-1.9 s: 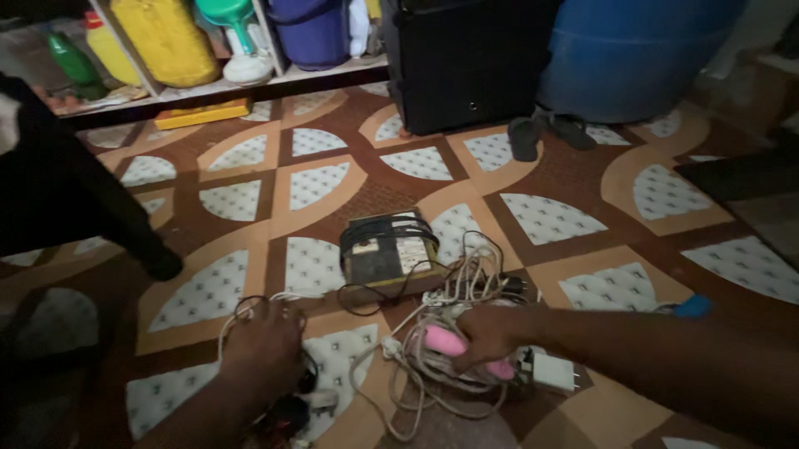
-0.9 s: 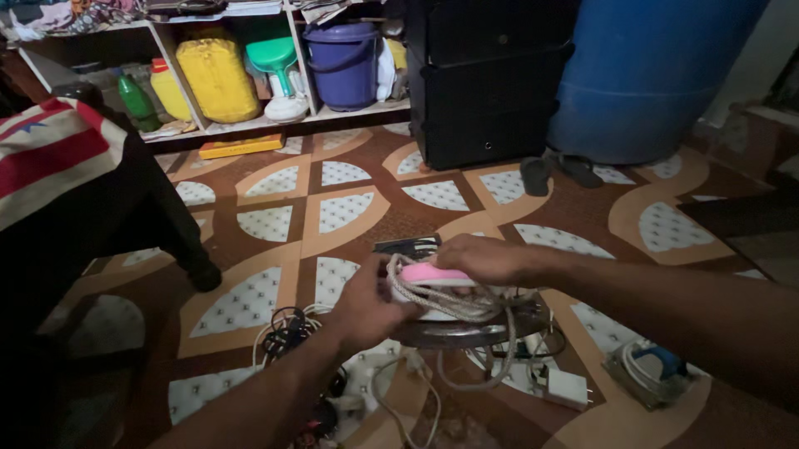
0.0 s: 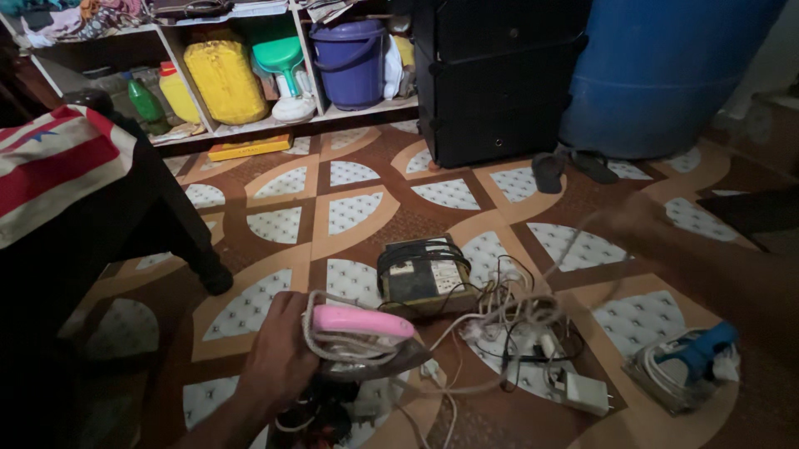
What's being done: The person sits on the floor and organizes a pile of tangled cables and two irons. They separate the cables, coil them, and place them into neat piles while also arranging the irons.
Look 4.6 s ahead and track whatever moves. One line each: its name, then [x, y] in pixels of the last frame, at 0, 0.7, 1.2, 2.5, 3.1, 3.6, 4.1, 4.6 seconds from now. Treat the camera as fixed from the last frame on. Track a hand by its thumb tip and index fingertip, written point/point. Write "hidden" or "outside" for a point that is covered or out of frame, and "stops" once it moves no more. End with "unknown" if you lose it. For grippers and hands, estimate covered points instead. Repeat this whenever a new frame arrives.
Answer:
pink and white iron with cord: [362, 339] [434, 323] [443, 319] [446, 327] [419, 300] [427, 288] [386, 229] [408, 291]
left hand: [321, 338]/[321, 299] [404, 322]/[397, 288] [402, 300]/[397, 289] [447, 350]/[428, 295] [395, 302]/[396, 297] [408, 286]/[418, 281] [381, 238]/[386, 242] [392, 298]/[381, 302]
right hand: [571, 217]/[576, 214] [436, 332]/[440, 300] [440, 329]/[456, 298] [455, 333]/[440, 297] [478, 278]/[469, 255] [484, 258]/[482, 272] [434, 354]/[429, 344] [457, 284]/[463, 274]

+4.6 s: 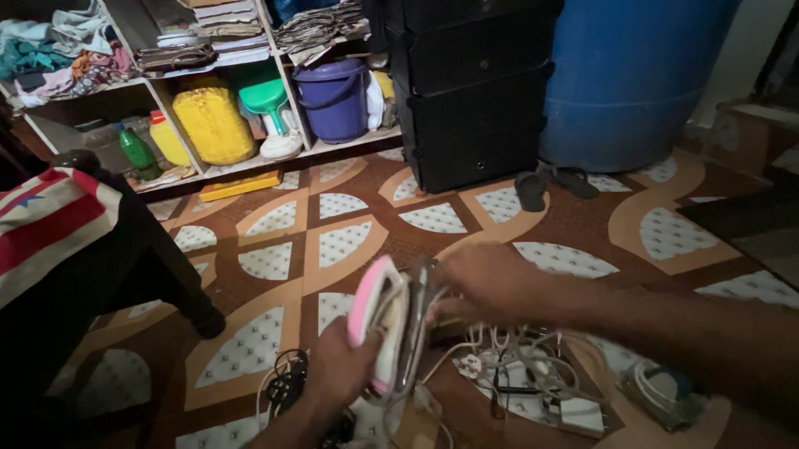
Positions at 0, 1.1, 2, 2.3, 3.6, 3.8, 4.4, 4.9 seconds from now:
pink and white iron with cord: [391, 324] [331, 294] [404, 291] [358, 278] [405, 284] [399, 281] [413, 283] [426, 268]
left hand: [376, 332]/[367, 336] [331, 306]/[313, 323] [398, 291]/[411, 306] [353, 285]/[356, 290] [394, 284]/[417, 296] [374, 276]/[404, 282] [417, 292]/[416, 292] [438, 287]/[413, 295]
right hand: [435, 316]/[441, 305] [436, 349]/[445, 354] [467, 332]/[462, 323] [434, 409]/[432, 387] [441, 300]/[425, 317] [437, 314]/[421, 329] [476, 277]/[423, 314] [473, 229]/[473, 246]

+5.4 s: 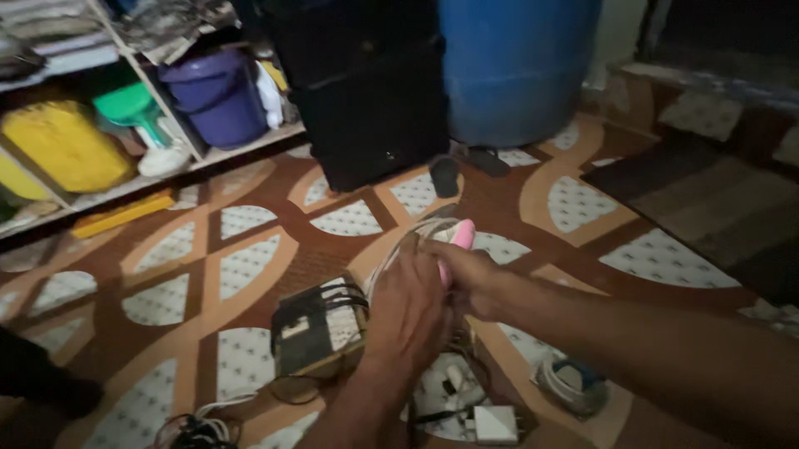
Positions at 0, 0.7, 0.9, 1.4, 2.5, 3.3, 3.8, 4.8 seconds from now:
pink and white iron with cord: [437, 249] [517, 293] [531, 307] [527, 317] [524, 310] stops
short black cable: [449, 409] [449, 409] [449, 409] [449, 409] [449, 409] [449, 409] [422, 398] [362, 267]
left hand: [453, 295]/[430, 250] [476, 389]/[441, 329] [448, 411]/[416, 360] [416, 367]/[383, 311] [74, 102]/[207, 139] [161, 351]/[106, 344] [108, 399]/[65, 383] [308, 303]/[317, 325]
right hand: [428, 242]/[417, 261] [511, 263]/[520, 262] [527, 273]/[538, 273] [513, 276]/[529, 272] [169, 272]/[172, 159] [396, 397]/[383, 378] [431, 419]/[415, 399] [363, 239]/[361, 260]

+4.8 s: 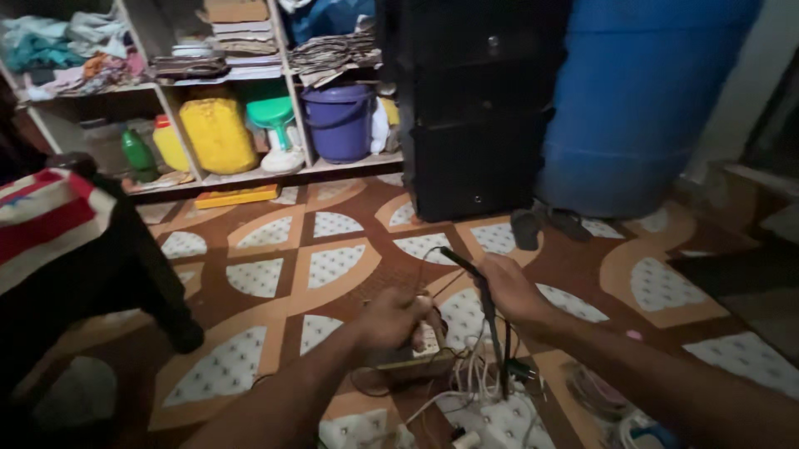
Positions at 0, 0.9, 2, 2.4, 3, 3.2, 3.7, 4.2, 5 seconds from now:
thick white cable: [472, 377] [472, 377] [472, 377] [451, 395] [412, 348] [410, 335] [421, 339] [525, 313] [469, 368]
short black cable: [481, 287] [411, 311] [285, 414] hidden hidden hidden hidden hidden hidden
black cable with red wires: hidden hidden hidden hidden hidden [455, 391] [443, 373] [361, 386] [417, 361]
left hand: [431, 306]/[432, 327] [373, 351]/[360, 348] [286, 428]/[266, 425] [311, 399]/[286, 381] [442, 375]/[447, 355] [435, 351]/[436, 353] [411, 305]/[421, 324] [363, 308]/[365, 345] [394, 271]/[372, 305]
right hand: [485, 264]/[479, 281] [421, 291]/[420, 307] [373, 435]/[371, 421] outside [424, 319]/[423, 301] [429, 308]/[430, 295] [451, 358]/[453, 358] [565, 298]/[570, 307] [425, 357]/[426, 371]

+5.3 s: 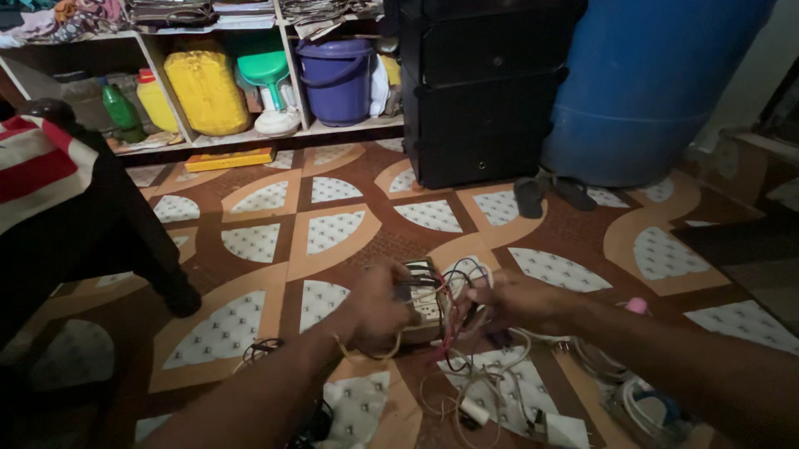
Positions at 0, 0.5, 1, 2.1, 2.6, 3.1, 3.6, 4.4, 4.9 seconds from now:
thick white cable: [481, 312] [482, 327] [519, 317] [514, 330] stops
black cable with red wires: [443, 318] [445, 320] [386, 300] [421, 287] [430, 279] [436, 290] [422, 307] [310, 319] [284, 349]
left hand: [419, 319]/[405, 274] [426, 298]/[426, 302] [355, 266]/[369, 275] [412, 291]/[413, 316] [411, 294]/[401, 298] [410, 295]/[406, 321] [410, 284]/[403, 311] [292, 278]/[294, 297] [269, 326]/[252, 334]
right hand: [468, 288]/[461, 313] [457, 297]/[457, 323] [569, 280]/[580, 282] [476, 274]/[477, 289] [478, 263]/[483, 274] [509, 269]/[522, 279] [443, 319]/[424, 317] [286, 343]/[296, 357] [295, 377]/[299, 399]

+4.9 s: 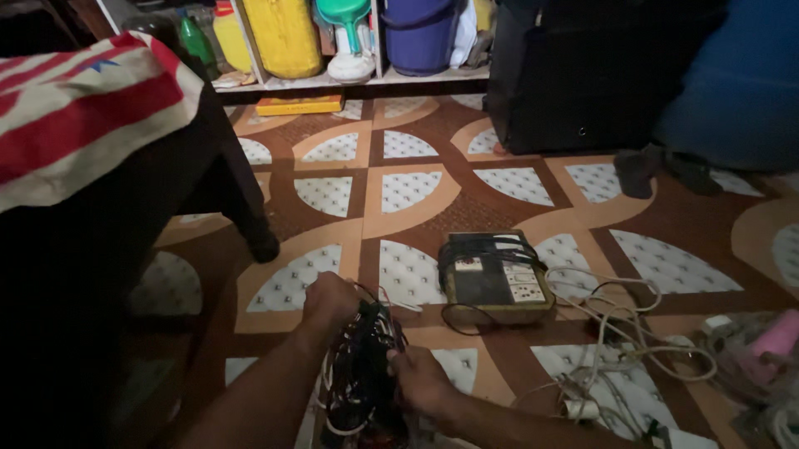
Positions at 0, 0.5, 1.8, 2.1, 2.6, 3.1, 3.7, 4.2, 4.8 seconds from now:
thick white cable: [622, 324] [622, 324] [609, 321] [606, 323] [631, 312] [633, 266] [528, 222] [592, 150] [736, 3]
left hand: [363, 292]/[343, 297] [401, 331]/[358, 302] [497, 341]/[462, 295] [498, 337]/[467, 319] [565, 326]/[517, 259] [589, 215]/[597, 232] [427, 129]/[430, 140] [393, 247]/[380, 261] [766, 245]/[629, 155]
right hand: [389, 349]/[391, 372] [386, 370]/[392, 373] [653, 346]/[653, 332] [639, 357]/[623, 349] [617, 277]/[614, 290] [651, 188]/[623, 180] [648, 263]/[650, 280] [767, 114]/[784, 122] outside

